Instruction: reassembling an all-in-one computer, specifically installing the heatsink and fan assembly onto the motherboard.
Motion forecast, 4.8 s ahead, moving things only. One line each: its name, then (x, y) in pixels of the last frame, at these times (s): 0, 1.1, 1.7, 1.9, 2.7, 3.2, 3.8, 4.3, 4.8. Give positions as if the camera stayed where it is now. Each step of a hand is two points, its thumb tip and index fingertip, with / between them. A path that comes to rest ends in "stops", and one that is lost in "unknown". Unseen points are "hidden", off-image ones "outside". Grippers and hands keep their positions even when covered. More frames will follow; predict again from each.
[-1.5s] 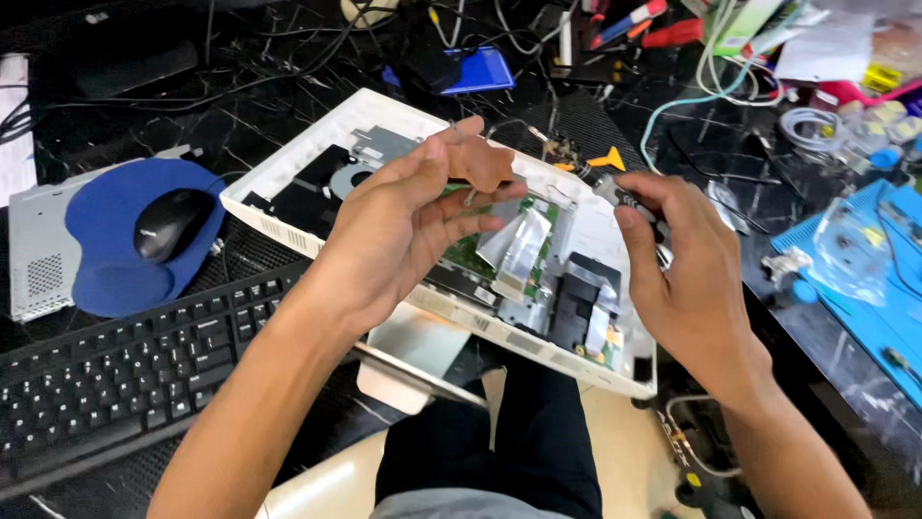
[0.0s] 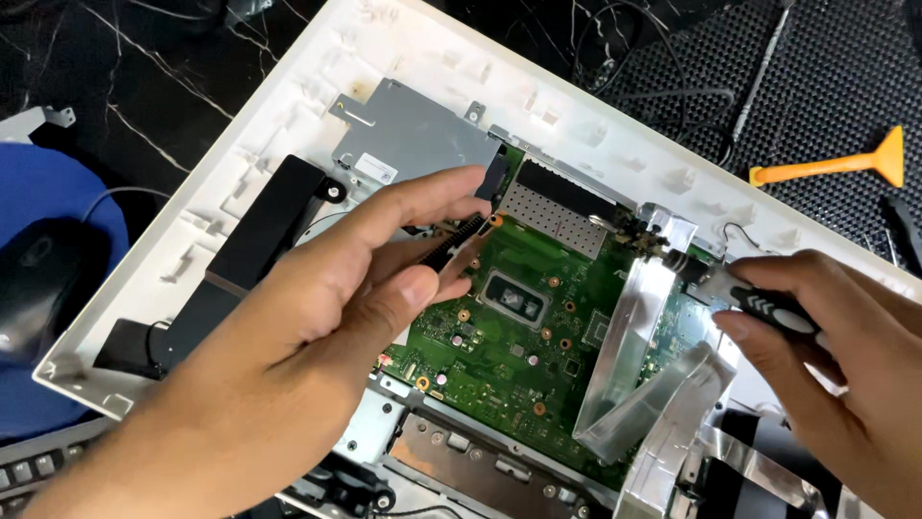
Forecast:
copper finned heatsink: (458, 247) (502, 276) (540, 326) (543, 334) (559, 358) (530, 330) (518, 312) stops
black and grey screwdriver: (713, 285) (725, 278) (742, 176) (723, 186) (812, 200) (726, 173) (648, 220) (647, 215) (635, 218)
left hand: (419, 278)/(481, 177) (521, 337)/(527, 173) (559, 388)/(580, 236) (568, 370)/(591, 246) (564, 436)/(566, 283) (509, 400)/(555, 248) (509, 368)/(539, 233) stops
right hand: (733, 319)/(737, 282) (733, 314)/(735, 267) (645, 265)/(724, 269) (620, 279)/(725, 279) (639, 302)/(629, 303) (631, 251)/(723, 263) (580, 290)/(556, 263) (567, 292)/(631, 299) (565, 294)/(575, 281)

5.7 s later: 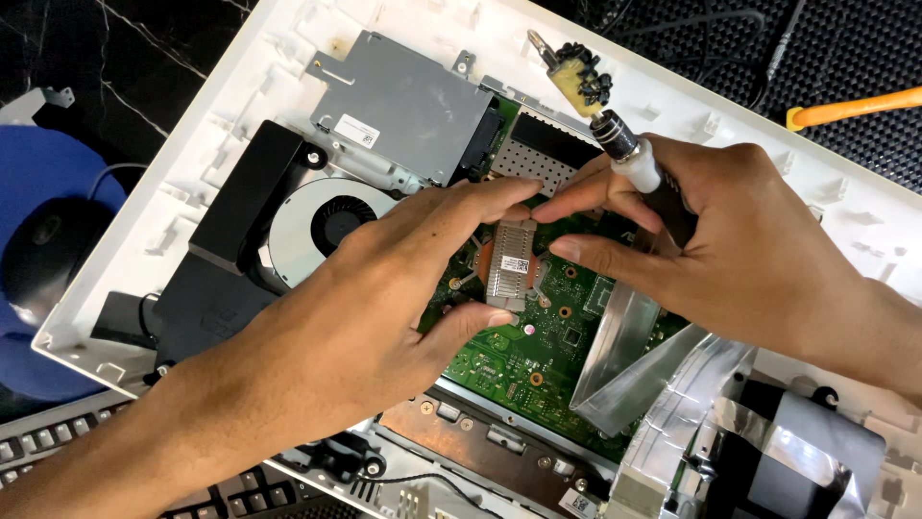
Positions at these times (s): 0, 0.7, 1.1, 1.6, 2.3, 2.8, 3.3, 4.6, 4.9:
copper finned heatsink: (510, 264) (509, 266) (508, 266) (506, 268) (500, 283) (497, 293) (503, 316) stops
black and grey screwdriver: (637, 164) (634, 170) (633, 170) (638, 163) (621, 240) (624, 209) (618, 215) (664, 288) (674, 353)
left hand: (502, 320)/(535, 182) (498, 322)/(534, 187) (500, 324)/(534, 190) (495, 327)/(533, 190) (495, 320)/(518, 204) (501, 328)/(532, 192) (508, 336)/(536, 183) (560, 291)/(528, 303) (568, 393)/(589, 343)
right hand: (564, 241)/(669, 237) (562, 242)/(661, 236) (571, 228)/(664, 236) (570, 236)/(615, 245) (600, 273)/(589, 210) (610, 230)/(587, 226) (602, 229)/(589, 218) (617, 324)/(616, 252) (651, 378)/(596, 324)

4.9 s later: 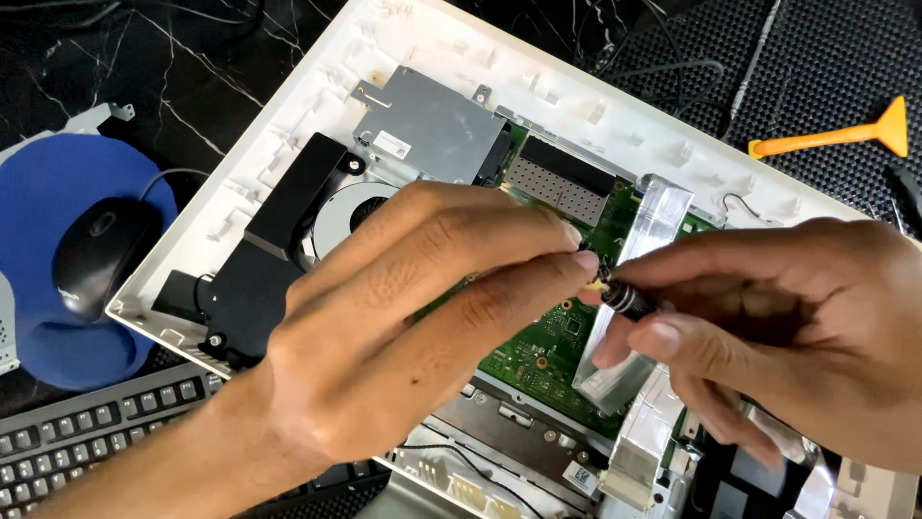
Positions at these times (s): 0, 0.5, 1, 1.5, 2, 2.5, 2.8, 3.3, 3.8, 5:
black and grey screwdriver: (651, 313) (641, 312) (620, 287) (643, 282) (628, 284) (625, 281) (625, 279) (661, 280) (669, 298) (674, 238)
left hand: (570, 293)/(584, 264) (572, 270)/(579, 279) (620, 309)/(574, 254) (487, 191)/(507, 165) (504, 201)/(532, 181) (508, 203)/(534, 177) (505, 205)/(523, 176) (504, 239)/(517, 209) (511, 281)/(533, 249) (523, 309)/(539, 275)
right hand: (633, 331)/(588, 296) (634, 318)/(578, 304) (611, 306)/(568, 319) (635, 309)/(628, 251) (618, 310)/(620, 252) (612, 309)/(623, 254) (596, 310)/(610, 255) (609, 314)/(631, 253) (664, 331)/(611, 244) (753, 205)/(837, 140)

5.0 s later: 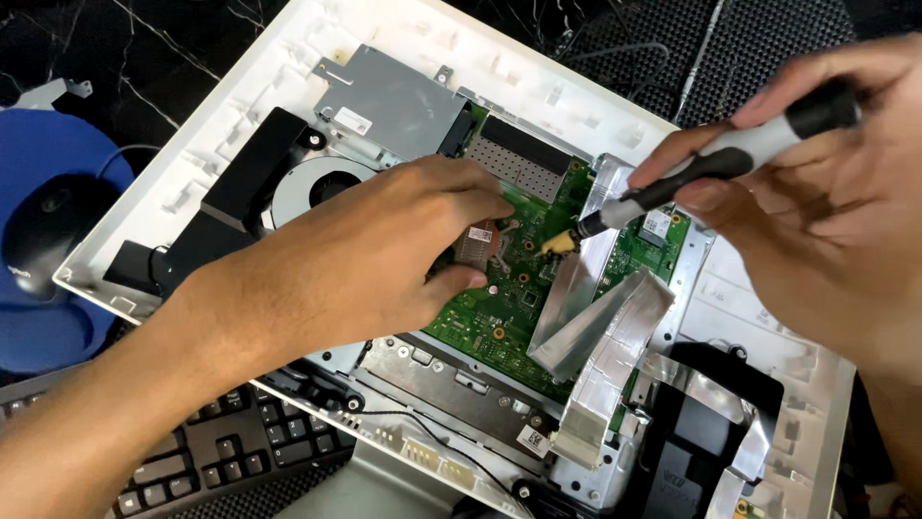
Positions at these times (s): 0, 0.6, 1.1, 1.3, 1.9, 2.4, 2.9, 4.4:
black and grey screwdriver: (622, 211) (569, 227) (570, 230) (567, 230) (540, 237) (554, 213) (559, 215) (561, 209)
left hand: (483, 283)/(499, 251) (484, 277)/(507, 232) (484, 273)/(505, 223) (484, 276)/(504, 224) (485, 275)/(498, 237) (483, 275)/(498, 234) (485, 276)/(499, 232) (477, 277)/(491, 240)
right hand: (694, 179)/(761, 112) (611, 210)/(668, 142) (616, 212)/(677, 147) (615, 208)/(672, 149) (569, 233)/(559, 129) (525, 246)/(558, 158) (546, 238)/(551, 180) (506, 260)/(543, 202)

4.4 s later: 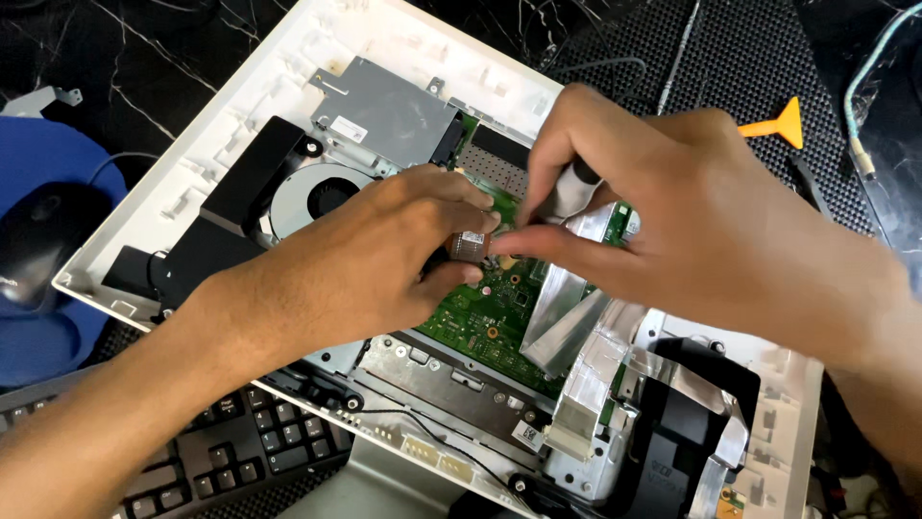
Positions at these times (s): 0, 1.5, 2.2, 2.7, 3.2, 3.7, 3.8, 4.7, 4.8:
black and grey screwdriver: (555, 211) (546, 233) (547, 219) (724, 217) (800, 255) (775, 254) (770, 249) (764, 223) (765, 223)
left hand: (473, 279)/(485, 244) (480, 282)/(493, 238) (477, 279)/(491, 249) (481, 284)/(501, 223) (650, 437)/(692, 352) (633, 383)/(706, 368) (671, 331)/(688, 325) (677, 276)/(636, 297) (670, 309)/(613, 328)
right hand: (504, 259)/(538, 203) (527, 279)/(543, 206) (532, 240)/(550, 193) (802, 192)/(869, 141) (898, 276)/(780, 270) (886, 280)/outside (875, 264)/outside (867, 257)/outside (865, 253)/outside

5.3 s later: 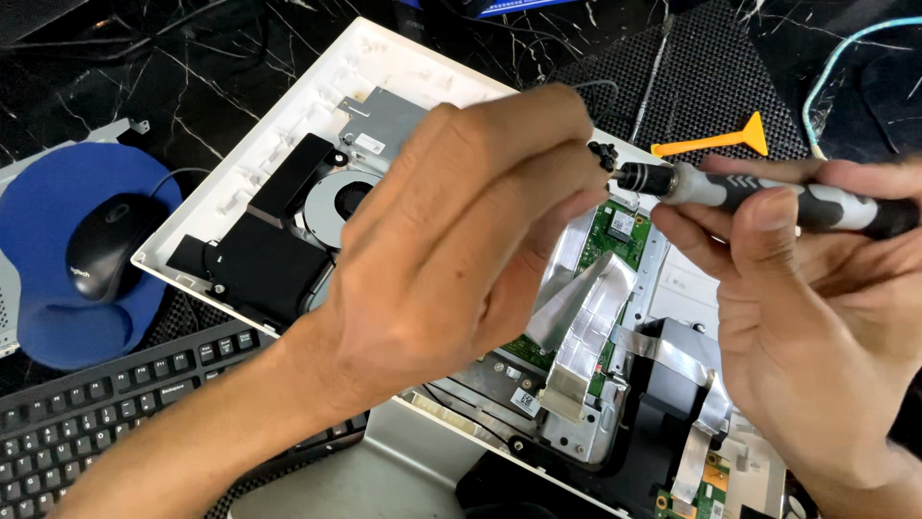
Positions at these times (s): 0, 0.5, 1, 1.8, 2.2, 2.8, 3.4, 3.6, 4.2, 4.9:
black and grey screwdriver: (694, 185) (700, 182) (720, 188) (711, 188) (703, 199) (689, 194) (680, 200) (675, 202) (528, 144) (472, 135)
small metal screw: hidden (541, 128) (504, 114) (509, 112) (509, 117) (502, 118) (486, 128) (500, 137) hidden hidden
left hand: (574, 167)/(582, 167) (507, 123)/(520, 123) (489, 138)/(512, 119) (493, 145)/(521, 129) (492, 142)/(521, 133) (481, 138)/(496, 120) (462, 134)/(480, 131) (452, 122)/(475, 132) (373, 229)/(383, 230) (378, 284)/(423, 243)
right hand: (761, 207)/(831, 173) (778, 207)/(831, 161) (794, 210)/(776, 182) (782, 224)/(761, 210) (759, 240)/(767, 193) (747, 229)/(759, 208) (734, 237)/(753, 218) (727, 237)/(736, 213) (564, 125)/(603, 44) (499, 107)/(503, 21)

